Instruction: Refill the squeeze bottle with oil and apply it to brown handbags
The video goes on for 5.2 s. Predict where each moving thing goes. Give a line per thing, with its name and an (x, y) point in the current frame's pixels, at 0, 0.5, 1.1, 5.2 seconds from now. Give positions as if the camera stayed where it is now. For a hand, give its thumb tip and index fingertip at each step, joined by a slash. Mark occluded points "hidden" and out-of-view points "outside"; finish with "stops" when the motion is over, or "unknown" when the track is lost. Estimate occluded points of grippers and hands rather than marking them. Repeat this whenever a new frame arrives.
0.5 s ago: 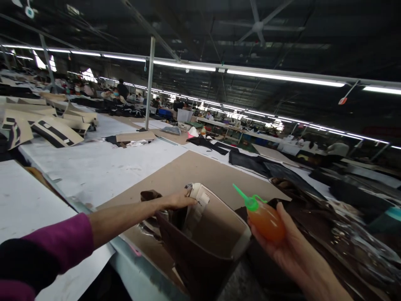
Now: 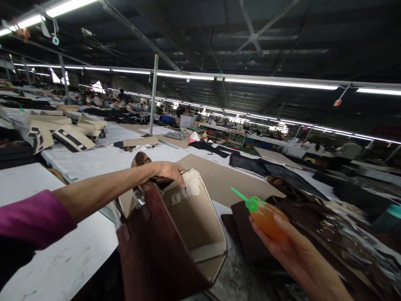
oil squeeze bottle with green nozzle: (269, 220) (250, 234) (250, 229) (234, 210)
brown handbag with plastic-wrapped handles: (170, 238) (163, 253) (154, 272) (166, 221)
right hand: (273, 216)/(267, 207) (254, 221)/(244, 221) (249, 232)/(244, 221) (233, 214)/(240, 197)

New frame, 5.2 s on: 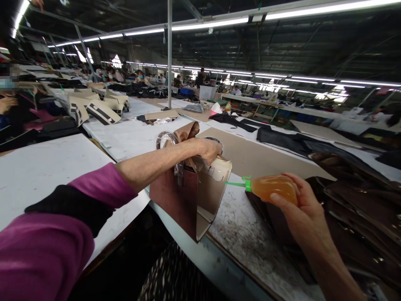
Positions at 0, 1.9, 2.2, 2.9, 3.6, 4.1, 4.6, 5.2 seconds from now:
oil squeeze bottle with green nozzle: (273, 189) (248, 220) (250, 212) (240, 209) (230, 200) (229, 205) (228, 209) (229, 214)
brown handbag with plastic-wrapped handles: (188, 191) (191, 190) (193, 181) (179, 195) (165, 210) (162, 217) (159, 222) (158, 225)
left hand: (209, 164)/(212, 165) (207, 165)/(212, 167) (204, 154)/(207, 156) unknown
right hand: (272, 194)/(283, 175) (247, 223)/(253, 205) (255, 212)/(255, 201) (243, 206)/(246, 200) (231, 198)/(235, 191) (230, 202)/(232, 196) (229, 206)/(229, 201) (229, 210)/(229, 205)

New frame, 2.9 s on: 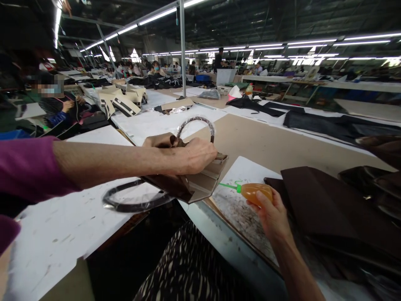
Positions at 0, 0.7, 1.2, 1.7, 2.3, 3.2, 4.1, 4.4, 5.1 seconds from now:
oil squeeze bottle with green nozzle: (256, 194) (245, 185) (244, 190) (242, 194) (243, 198) (233, 210) (224, 228) (224, 234) (233, 238)
brown handbag with plastic-wrapped handles: (191, 176) (179, 188) (176, 194) (173, 198) (172, 201) stops
right hand: (259, 191)/(264, 186) (246, 184)/(251, 178) (245, 187)/(247, 182) (244, 191)/(244, 187) (243, 194)/(244, 190) (235, 207)/(236, 199) (226, 226)/(228, 212) (224, 232)/(228, 216) (234, 234)/(233, 225)

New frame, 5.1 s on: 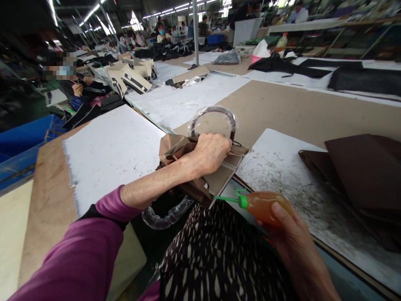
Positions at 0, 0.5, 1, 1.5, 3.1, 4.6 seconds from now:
oil squeeze bottle with green nozzle: (268, 207) (265, 214) (264, 187) hidden (380, 82) outside
brown handbag with plastic-wrapped handles: (199, 171) (199, 171) (201, 159) (200, 151) (257, 164) (277, 180)
left hand: (222, 151)/(222, 153) (222, 149)/(222, 152) (221, 133)/(221, 134) (217, 125)/(219, 128) (289, 217)/(298, 218) (272, 126)/(266, 121)
right hand: (272, 203)/(266, 195) (270, 211)/(267, 199) (265, 195)/(268, 180) unknown

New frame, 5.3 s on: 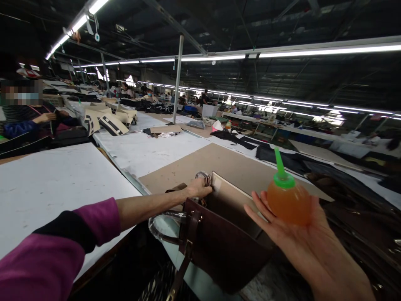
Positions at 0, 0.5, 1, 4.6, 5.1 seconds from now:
oil squeeze bottle with green nozzle: (289, 201) (308, 211) (306, 234) (258, 284) (249, 238)
brown handbag with plastic-wrapped handles: (222, 236) (223, 237) (181, 220) (186, 232) (184, 218)
left hand: (212, 191)/(208, 192) (216, 175)/(211, 179) (233, 171)/(227, 171) (208, 201)/(211, 197) unknown
right hand: (304, 192)/(281, 186) (331, 199)/(295, 192) (316, 229)/(300, 216) (262, 295)/(261, 257) (253, 238)/(256, 228)

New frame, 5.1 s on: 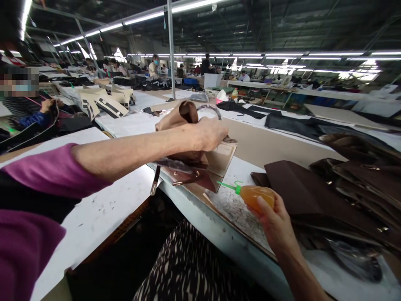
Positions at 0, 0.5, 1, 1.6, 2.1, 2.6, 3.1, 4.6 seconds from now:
oil squeeze bottle with green nozzle: (256, 197) (252, 190) (248, 185) (246, 193) (248, 197) (248, 199) (246, 199) (234, 220)
brown handbag with plastic-wrapped handles: (192, 184) (189, 174) (189, 177) (186, 183) (183, 186) stops

